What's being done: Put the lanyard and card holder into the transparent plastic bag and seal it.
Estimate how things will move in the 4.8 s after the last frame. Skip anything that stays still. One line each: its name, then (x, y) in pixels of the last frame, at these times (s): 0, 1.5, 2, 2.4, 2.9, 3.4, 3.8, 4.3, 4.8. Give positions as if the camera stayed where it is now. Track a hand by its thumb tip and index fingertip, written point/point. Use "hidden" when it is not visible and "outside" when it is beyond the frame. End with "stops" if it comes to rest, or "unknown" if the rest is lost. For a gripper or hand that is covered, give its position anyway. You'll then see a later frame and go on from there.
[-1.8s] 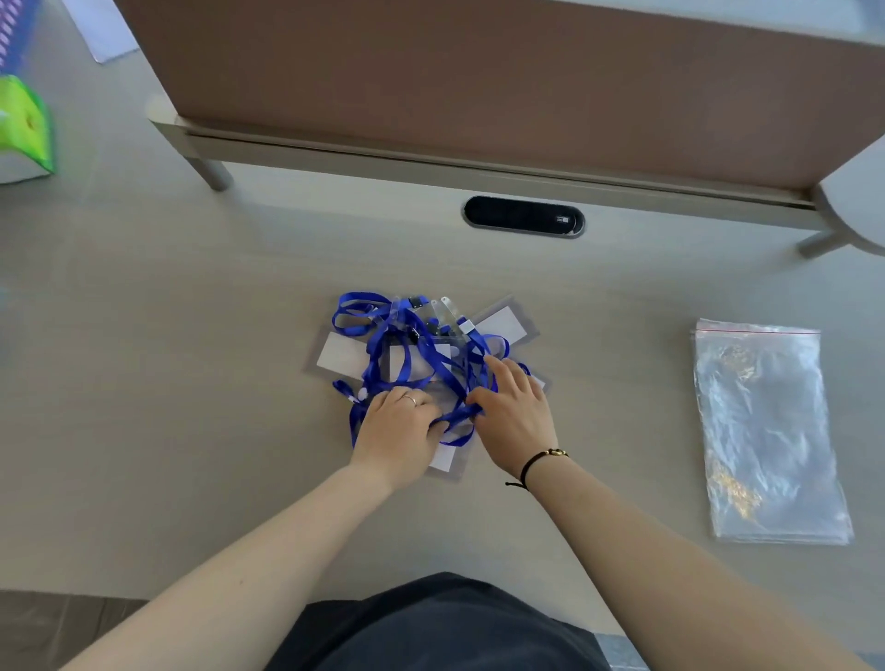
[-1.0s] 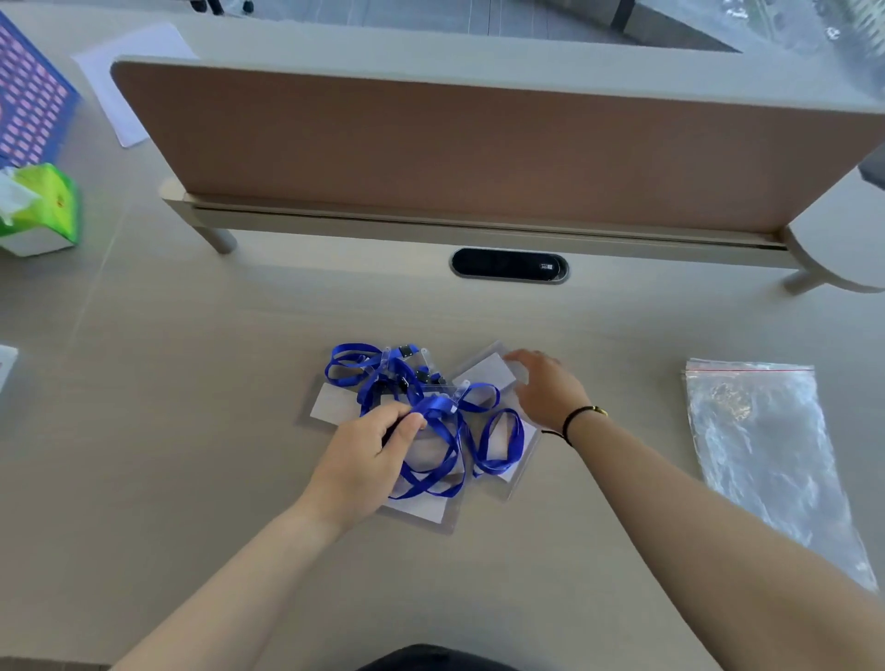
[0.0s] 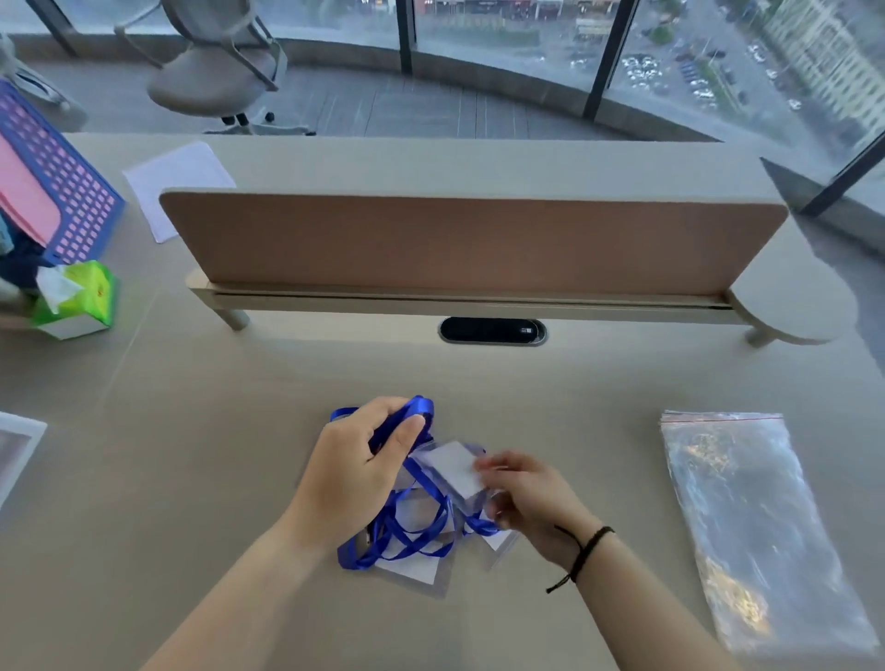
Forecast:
blue lanyard: (408, 422) (399, 538) (491, 560) (628, 509) (644, 430) (645, 416) (663, 404) (687, 421) (541, 433)
clear card holder with white card: (454, 468) (418, 513) (508, 552) (632, 504) (659, 435) (658, 424) (675, 413) (708, 407) (569, 425)
transparent zip bag: (761, 530) (761, 530) (761, 530) (761, 530) (761, 530) (742, 533) (741, 535) (704, 527) (615, 521)
left hand: (414, 418)/(424, 416) (362, 536)/(392, 479) (447, 538)/(486, 524) (576, 497)/(589, 507) (660, 435)/(668, 437) (659, 430)/(668, 421) (678, 418)/(685, 408) (714, 425)/(734, 417) (570, 446)/(589, 437)
right hand: (487, 485)/(477, 469) (432, 552)/(432, 504) (513, 578)/(488, 545) (667, 518)/(634, 506) (773, 450)/(760, 433) (740, 419)/(734, 425) (742, 434)/(750, 438) (728, 478)/(708, 455) (655, 513)/(643, 470)

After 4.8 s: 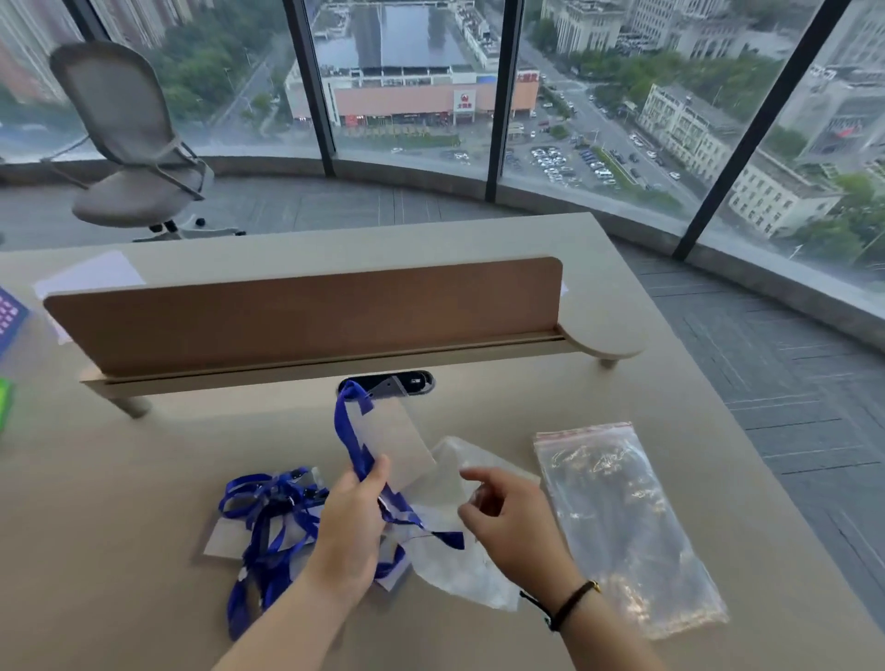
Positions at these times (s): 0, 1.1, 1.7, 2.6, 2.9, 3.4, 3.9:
blue lanyard: (361, 450) (404, 541) (412, 509) (375, 560) (402, 543) (336, 544) (120, 593)
clear card holder with white card: (394, 443) hidden (409, 534) (366, 548) (381, 531) (320, 537) (118, 604)
transparent zip bag: (456, 526) (426, 605) (418, 530) (384, 518) (375, 502) (309, 510) (106, 573)
left hand: (386, 457)/(403, 448) (359, 552)/(369, 567) (413, 515)/(409, 513) (332, 471)/(333, 482) (289, 460)/(300, 435) (223, 477)/(228, 473) outside
right hand: (468, 505)/(457, 471) (400, 518)/(396, 446) (437, 510)/(435, 465) (465, 510)/(475, 492) (449, 464)/(447, 465) (383, 456)/(389, 454) (176, 523)/(195, 520)

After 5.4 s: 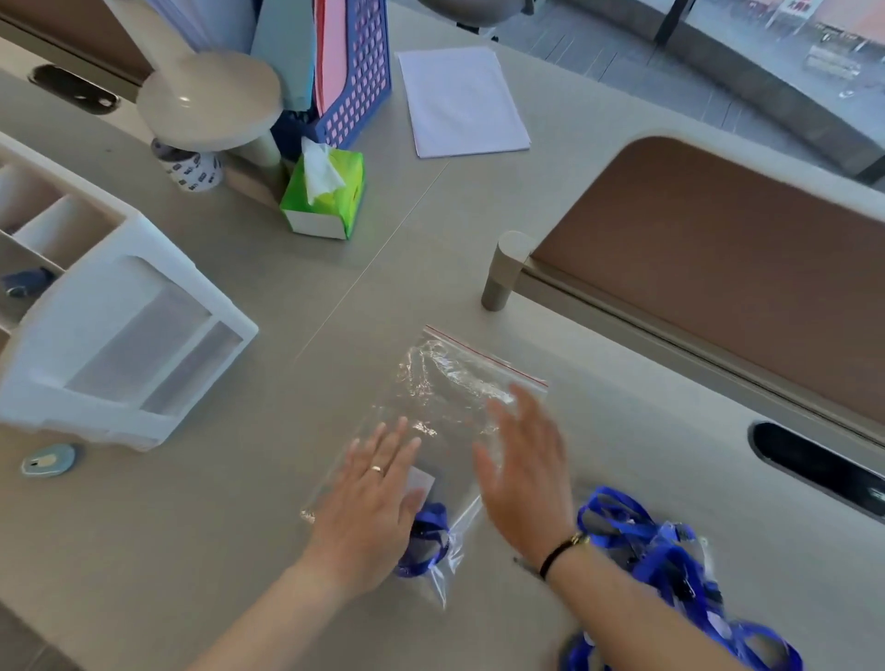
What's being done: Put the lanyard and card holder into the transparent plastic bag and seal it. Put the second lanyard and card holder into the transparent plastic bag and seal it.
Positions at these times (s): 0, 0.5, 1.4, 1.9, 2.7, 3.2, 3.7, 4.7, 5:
transparent zip bag: (431, 450) (437, 446) (404, 415) stops
left hand: (412, 485)/(410, 440) (424, 498)/(413, 453) outside outside outside outside unknown
right hand: (478, 445)/(490, 402) (437, 506)/(452, 458) outside outside outside outside outside outside outside

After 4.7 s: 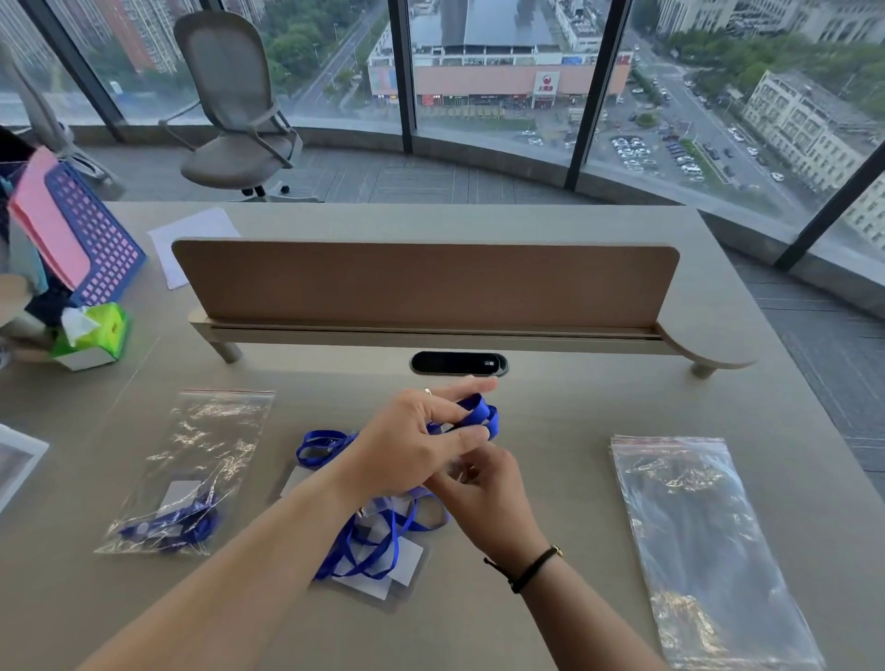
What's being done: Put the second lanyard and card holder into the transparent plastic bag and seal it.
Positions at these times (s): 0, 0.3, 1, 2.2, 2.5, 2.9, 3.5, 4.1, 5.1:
blue lanyard: (473, 415) (477, 407) (504, 457) (610, 447) (594, 453) (589, 449) (593, 450) (599, 450) (597, 416)
clear card holder with white card: (454, 463) (442, 474) (517, 466) (638, 452) (625, 442) (620, 445) (622, 447) (628, 442) (622, 391)
transparent zip bag: (708, 551) (708, 551) (708, 551) (708, 551) (708, 551) (695, 544) (695, 541) (697, 542) (640, 519)
left hand: (483, 432)/(498, 436) (487, 386)/(497, 398) (533, 481)/(507, 456) (621, 461)/(618, 469) (628, 447)/(624, 448) (622, 446)/(610, 439) (624, 448)/(615, 440) (629, 442)/(627, 439) (624, 394)/(627, 387)
right hand: (427, 464)/(435, 479) (444, 451)/(459, 492) (529, 471)/(528, 469) (670, 457)/(670, 450) (689, 458)/(675, 428) (682, 454)/(670, 440) (681, 455)/(680, 451) (679, 462)/(689, 466) (651, 463)/(652, 469)

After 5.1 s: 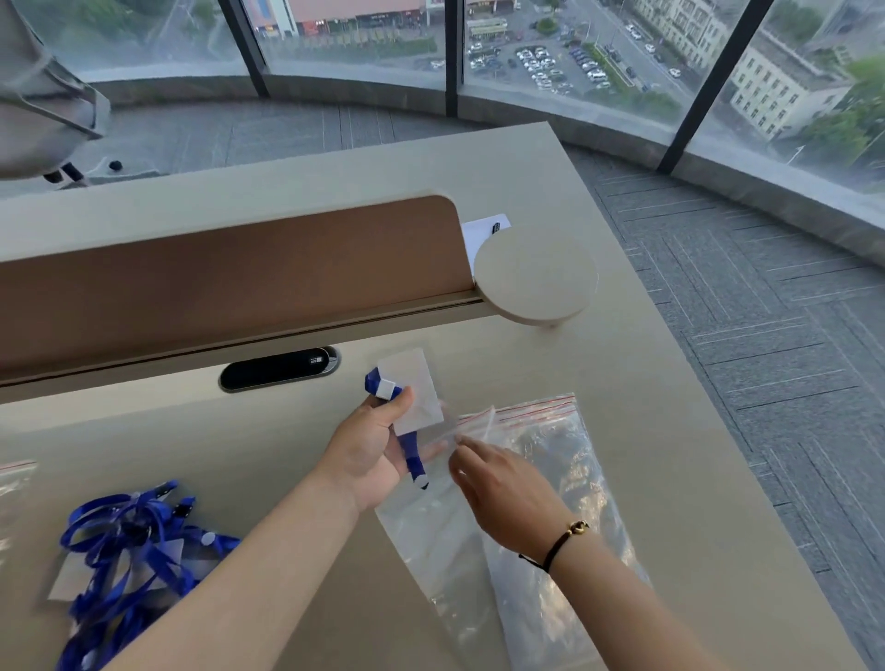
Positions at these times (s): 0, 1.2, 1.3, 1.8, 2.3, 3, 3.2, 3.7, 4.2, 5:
blue lanyard: (398, 422) outside outside outside outside outside outside outside outside outside
clear card holder with white card: (411, 392) outside outside hidden hidden outside outside hidden hidden outside
transparent zip bag: (449, 540) outside outside outside (30, 615) outside outside outside outside outside
left hand: (414, 394)/(422, 383) outside outside (54, 631)/(67, 617) outside/(38, 583) outside outside outside outside outside
right hand: (458, 470)/(461, 475) (38, 634)/(53, 642) (35, 635)/(54, 644) (21, 658)/(37, 661) (61, 627)/(86, 621) (143, 566)/(163, 561) (100, 557)/(85, 561) outside outside outside

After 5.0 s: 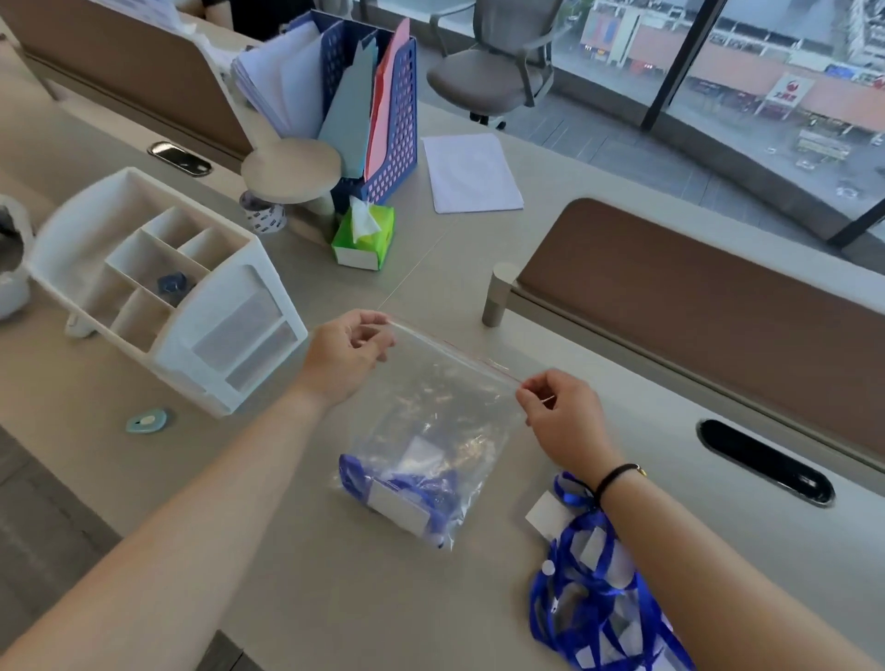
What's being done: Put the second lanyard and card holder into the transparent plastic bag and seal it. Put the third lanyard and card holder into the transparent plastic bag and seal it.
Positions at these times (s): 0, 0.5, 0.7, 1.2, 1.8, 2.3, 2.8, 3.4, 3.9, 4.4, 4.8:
blue lanyard: (404, 495) (439, 472) (444, 480) (436, 506) stops
clear card holder with white card: (398, 506) (420, 496) (429, 501) (428, 510) stops
transparent zip bag: (429, 436) (447, 433) (447, 433) (447, 432) (439, 442) stops
blue lanyard: hidden hidden hidden (677, 615) (677, 615) (677, 615) (677, 615) (712, 661) outside (693, 651) outside
left hand: (390, 334)/(390, 325) (441, 445)/(435, 410) (454, 459)/(441, 415) (449, 462)/(440, 418) (459, 459)/(440, 416) (596, 627)/(591, 602) outside/(636, 669) (612, 668)/(610, 625) outside outside/(653, 663) outside
right hand: (521, 388)/(519, 395) (525, 387)/(523, 391) (527, 394)/(521, 396) (454, 455)/(460, 426) (481, 485)/(493, 434) outside/(699, 655) outside outside outside (706, 657)/(703, 669) outside

